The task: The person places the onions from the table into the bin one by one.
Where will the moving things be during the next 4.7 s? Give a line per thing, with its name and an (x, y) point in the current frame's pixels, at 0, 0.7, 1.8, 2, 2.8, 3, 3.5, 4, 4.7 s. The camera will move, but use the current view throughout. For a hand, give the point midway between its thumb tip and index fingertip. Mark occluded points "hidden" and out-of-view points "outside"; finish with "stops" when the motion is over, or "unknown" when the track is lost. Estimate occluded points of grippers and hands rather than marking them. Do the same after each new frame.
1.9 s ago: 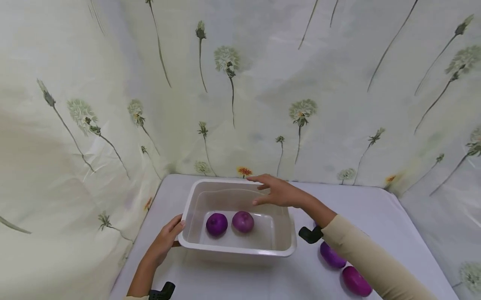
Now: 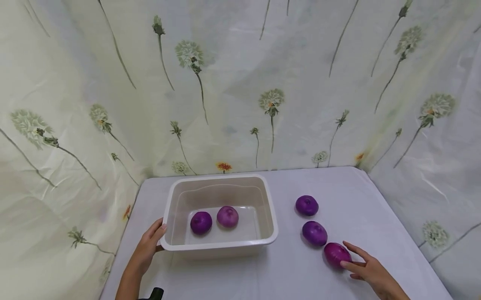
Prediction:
magenta-red onion: (337, 255) (338, 255) (343, 228) (334, 215) (286, 174) (271, 168) (238, 174) (211, 183) (194, 197)
right hand: (348, 247) (343, 247) (350, 223) (341, 209) (294, 171) (279, 167) (248, 171) (219, 179) (202, 193)

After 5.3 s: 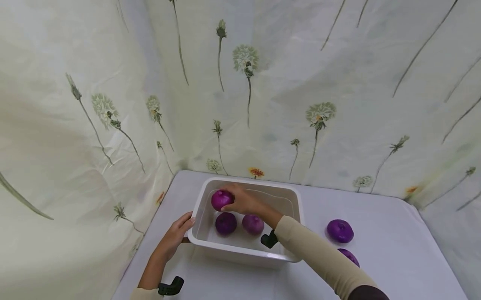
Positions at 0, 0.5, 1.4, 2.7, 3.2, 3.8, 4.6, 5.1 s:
magenta-red onion: (222, 200) (220, 207) (221, 212) (222, 217) stops
right hand: (230, 198) (228, 202) (229, 209) (238, 213) (243, 209) (261, 208) (330, 234) (362, 253)

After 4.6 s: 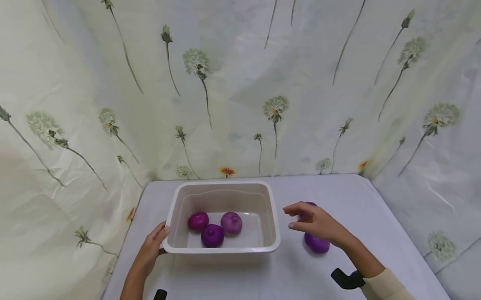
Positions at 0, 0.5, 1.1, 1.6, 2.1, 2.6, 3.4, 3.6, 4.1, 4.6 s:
purple onion: (316, 241) (316, 241) (317, 241) (318, 240) (321, 228) (300, 201) (247, 182) (235, 183) (210, 193) (201, 206)
right hand: (294, 216) (326, 228) (321, 234) (322, 233) (325, 222) (306, 197) (254, 179) (242, 181) (217, 190) (207, 202)

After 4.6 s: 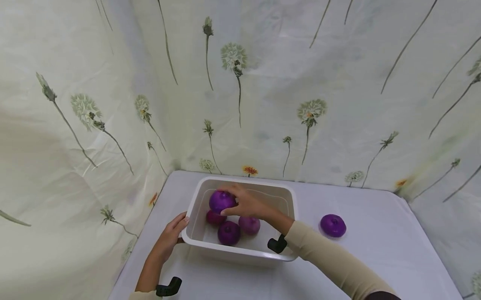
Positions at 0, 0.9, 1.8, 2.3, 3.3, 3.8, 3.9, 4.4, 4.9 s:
purple onion: (222, 202) (213, 218) (210, 229) (212, 235) stops
right hand: (229, 199) (220, 214) (219, 225) (219, 232) (219, 236) (226, 230) (227, 227) (234, 217) (267, 214)

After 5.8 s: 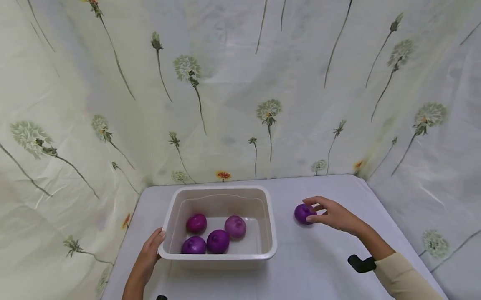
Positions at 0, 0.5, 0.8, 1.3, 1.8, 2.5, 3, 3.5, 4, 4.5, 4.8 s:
purple onion: (305, 214) (305, 214) (305, 214) (305, 214) (306, 214) (305, 205) (295, 194) (266, 177) (224, 184) (211, 193) (212, 198)
right hand: (311, 209) (317, 208) (311, 208) (308, 209) (309, 209) (308, 200) (298, 192) (271, 176) (229, 181) (217, 189) (218, 194)

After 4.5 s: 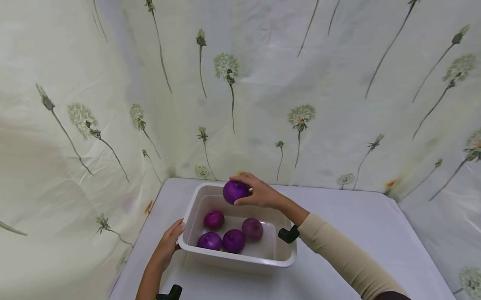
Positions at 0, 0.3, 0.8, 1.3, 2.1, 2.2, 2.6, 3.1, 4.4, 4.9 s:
purple onion: (236, 193) (236, 198) (234, 207) (232, 213) (230, 216) (230, 217) (231, 218) (231, 220) (232, 225) (232, 227)
right hand: (242, 189) (241, 195) (239, 204) (237, 209) (237, 212) (237, 213) (238, 215) (237, 217) (239, 223) (239, 221)

